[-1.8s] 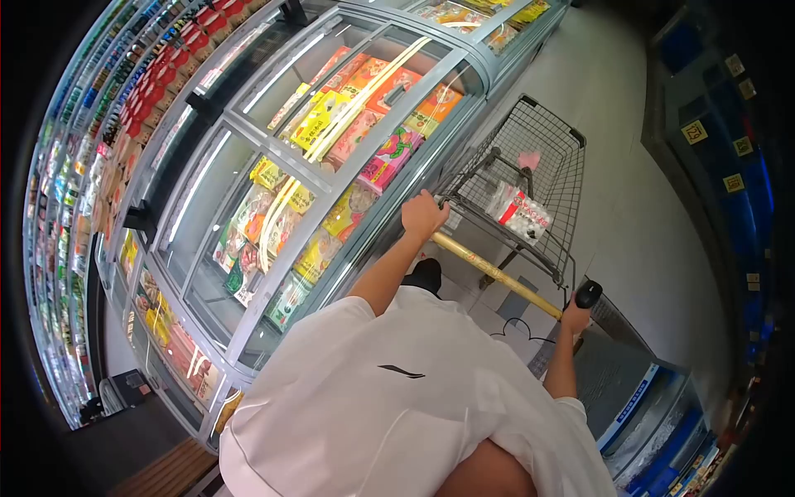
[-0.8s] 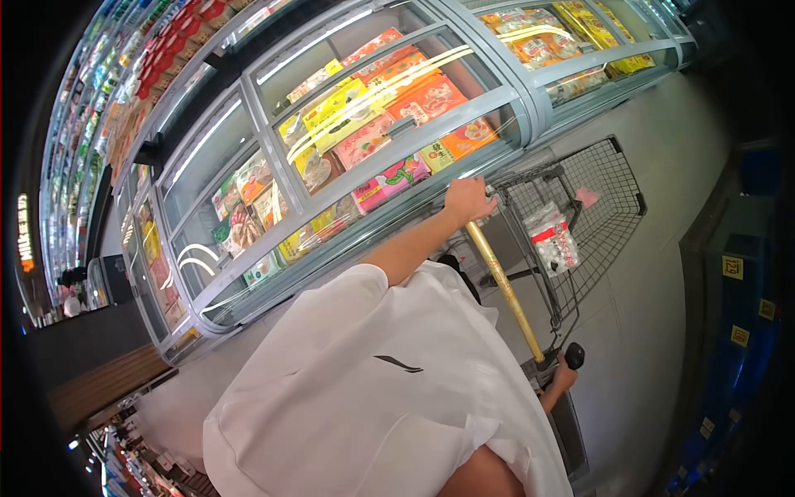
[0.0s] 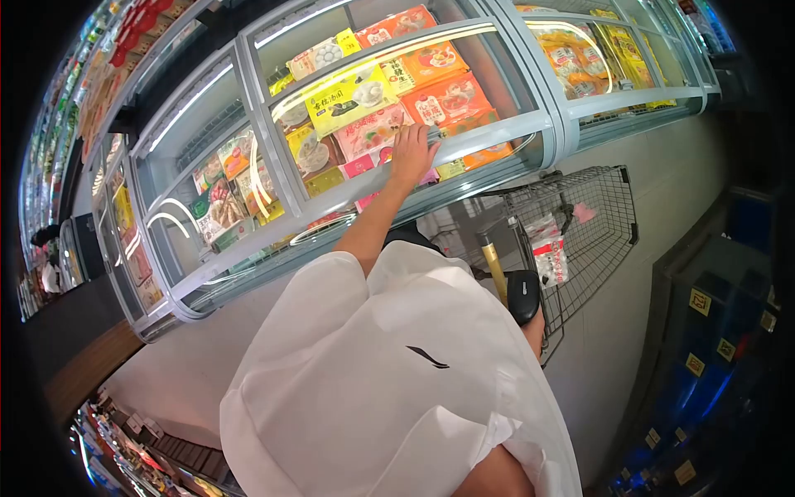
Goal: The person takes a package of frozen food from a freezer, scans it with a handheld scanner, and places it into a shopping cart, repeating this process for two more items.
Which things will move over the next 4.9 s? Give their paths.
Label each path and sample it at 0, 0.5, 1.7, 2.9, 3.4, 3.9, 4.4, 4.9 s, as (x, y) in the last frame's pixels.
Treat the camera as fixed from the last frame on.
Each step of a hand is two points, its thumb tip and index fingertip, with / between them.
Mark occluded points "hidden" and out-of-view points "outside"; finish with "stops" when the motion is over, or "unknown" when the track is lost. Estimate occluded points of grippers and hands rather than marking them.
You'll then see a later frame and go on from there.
black handheld barcode scanner: (523, 296) (499, 267) (493, 269) (524, 301) (592, 399) (599, 404) (572, 393) (555, 395)
sliding glass freezer lid: (388, 103) (367, 72) (348, 0) stops
yellow-orange frozen dumpling package: (475, 152) (475, 152) (475, 152) (532, 135) (600, 320) (597, 342) (582, 316) (589, 333)
left hand: (437, 143)/(425, 128) (406, 76)/(399, 66) (425, 130)/(415, 128) (492, 112)/(493, 104) (621, 310)/(615, 299) (609, 337)/(602, 325) (569, 325)/(574, 333) (581, 337)/(589, 342)
right hand: (505, 311)/(520, 299) (484, 283)/(495, 272) (482, 276)/(502, 262) (506, 307)/(519, 299) (590, 390)/(592, 385) (600, 396)/(607, 390) (574, 390)/(586, 394) (549, 397)/(564, 396)

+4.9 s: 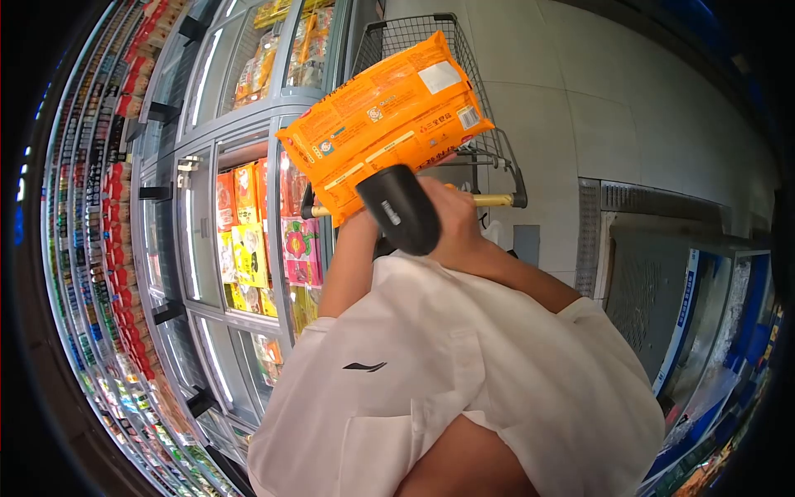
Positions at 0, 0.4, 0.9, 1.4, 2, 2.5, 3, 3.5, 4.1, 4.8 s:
black handheld barcode scanner: (399, 209) (524, 167) (519, 158) (525, 145) (532, 143) (415, 170) (516, 97) (481, 101) (474, 119) (366, 197)
yellow-orange frozen dumpling package: (385, 127) (388, 126) (397, 123) (398, 123) (396, 123) (415, 124) (441, 98) (412, 73) (422, 77) (416, 80)
left hand: (357, 149)/(382, 131) (374, 138)/(391, 120) (393, 137)/(409, 121) (398, 140)/(412, 126) (404, 137)/(413, 124) (441, 165)/(443, 149) (398, 107)/(387, 106) (394, 74)/(398, 75) (400, 96)/(397, 96) (258, 212)/(262, 212)
right hand: (405, 219)/(410, 192) (509, 194)/(503, 173) (502, 183)/(505, 171) (511, 174)/(510, 160) (514, 172)/(516, 159) (415, 189)/(434, 149) (482, 111)/(498, 98) (467, 105)/(472, 108) (449, 123)/(468, 124) (362, 226)/(359, 209)

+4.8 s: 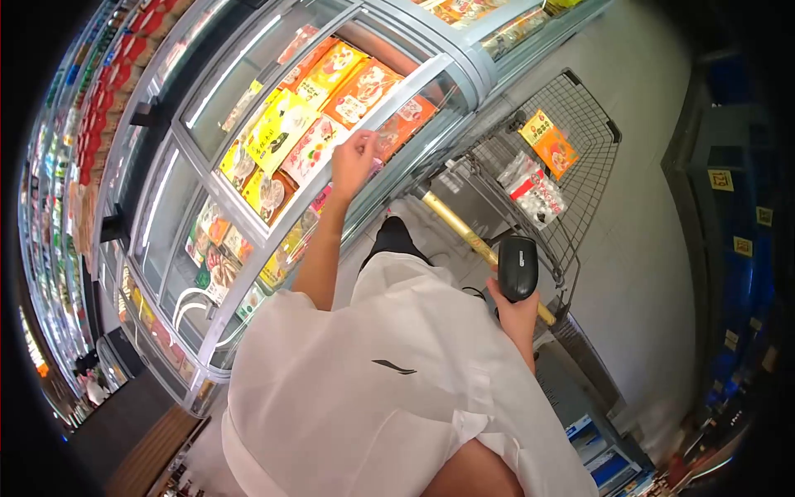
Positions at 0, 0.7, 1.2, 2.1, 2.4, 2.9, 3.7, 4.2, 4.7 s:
black handheld barcode scanner: (517, 267) (446, 191) (428, 180) (610, 270) (646, 306) (653, 311) (591, 303) (632, 315) (620, 301)
orange frozen dumpling package with white label: (363, 93) (362, 89) (353, 76) (551, 163) (616, 229) (633, 247) (591, 232) (576, 233) (566, 236)
left hand: (375, 138)/(375, 140) (352, 114)/(348, 122) (357, 91)/(354, 90) (478, 161)/(480, 132) (555, 221)/(562, 190) (574, 228)/(575, 200) (577, 210)/(579, 212) (558, 202)/(570, 212) (533, 201)/(557, 214)
right hand: (491, 283)/(500, 267) (418, 200)/(433, 190) (400, 191)/(415, 180) (610, 262)/(594, 253) (633, 302)/(642, 286) (638, 306)/(651, 292) (574, 313)/(588, 301) (621, 320)/(617, 312) (597, 315)/(611, 305)

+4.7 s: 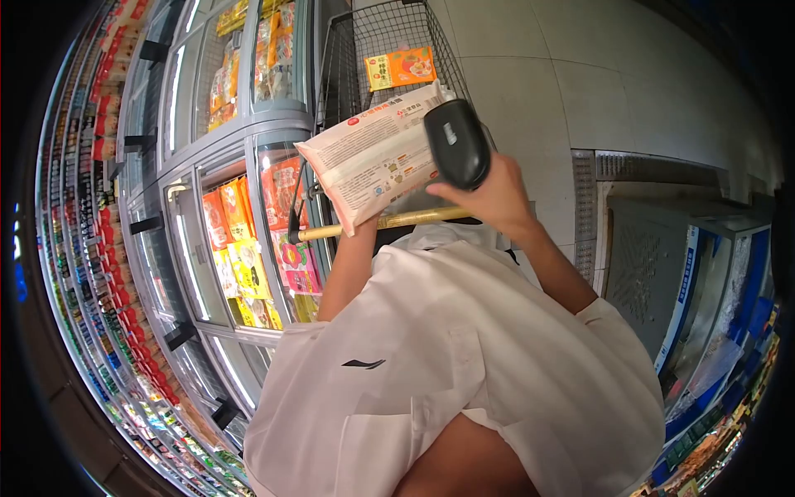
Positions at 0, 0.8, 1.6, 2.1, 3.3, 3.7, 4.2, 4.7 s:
black handheld barcode scanner: (456, 144) (444, 52) (444, 99) (378, 117) (268, 231) (271, 228) (278, 232) (326, 209)
orange frozen dumpling package with white label: (375, 155) (384, 90) (402, 71) (395, 66) stops
orange frozen dumpling package with white label: hidden hidden hidden hidden (257, 197) (253, 196) (262, 195) (203, 210)
left hand: (329, 169)/(363, 147) (333, 110)/(352, 110) (384, 76)/(377, 78) (355, 134)/(356, 133) (264, 197)/(248, 204) (258, 196)/(245, 208) (263, 201)/(254, 202) (183, 216)/(191, 215)
right hand: (434, 193)/(456, 159) (409, 83)/(426, 62) (425, 110)/(431, 109) (365, 139)/(364, 139) (267, 250)/(270, 243) (269, 249)/(273, 242) (274, 252)/(279, 245) (320, 237)/(325, 229)

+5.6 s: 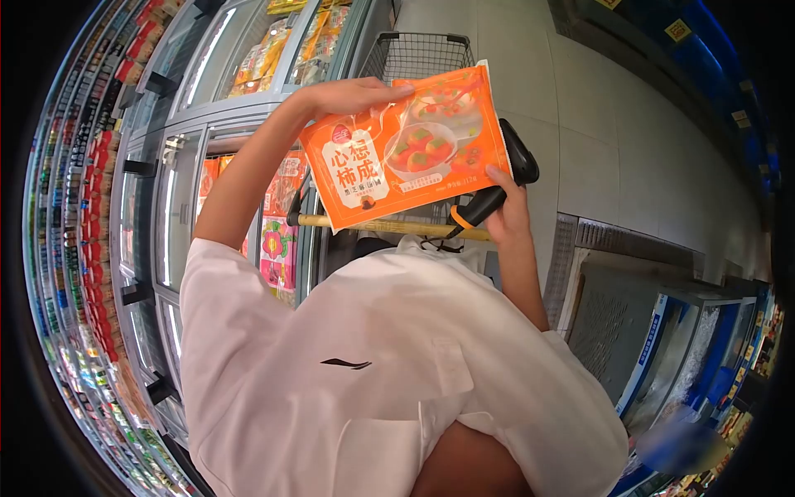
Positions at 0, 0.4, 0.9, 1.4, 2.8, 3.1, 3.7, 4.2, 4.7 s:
black handheld barcode scanner: (515, 159) (535, 136) (374, 204) (527, 174) (426, 148) (517, 125) (466, 124) (455, 131) (437, 122)
orange frozen dumpling package with white label: (405, 147) (448, 116) hidden hidden (372, 149) (440, 115) (415, 99) (420, 89) (419, 93)
left hand: (411, 91)/(390, 111) (400, 83)/(382, 72) unknown
right hand: (487, 169)/(493, 149) (500, 138)/(511, 130) (385, 211)/(391, 180) (512, 189)/(503, 178) (404, 175)/(422, 154) (487, 116)/(496, 118) (447, 118)/(451, 123) (441, 135)/(442, 137) (415, 136)/(418, 135)

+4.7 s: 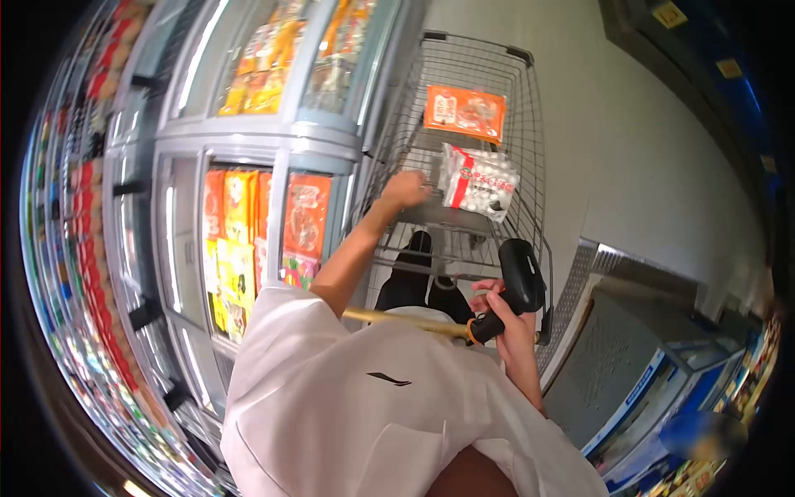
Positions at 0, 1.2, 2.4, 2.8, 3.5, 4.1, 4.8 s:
black handheld barcode scanner: (520, 278) (320, 327) (440, 361) (568, 387) (620, 366) (598, 365) (602, 374)
orange frozen dumpling package with white label: (306, 214) (298, 212) (247, 307) (476, 360) (523, 332) (499, 334) (523, 362)
left hand: (430, 190)/(422, 181) (296, 228)/(288, 217) (240, 312)/(239, 295) (425, 385)/(428, 341) (490, 377)/(496, 334) (502, 357)/(496, 338) (471, 368)/(460, 387)
right hand: (491, 295)/(493, 289) (309, 344)/(315, 337) (422, 380)/(426, 370) (538, 396)/(541, 383) (588, 372)/(607, 345) (555, 384)/(577, 348) (568, 381)/(580, 345)

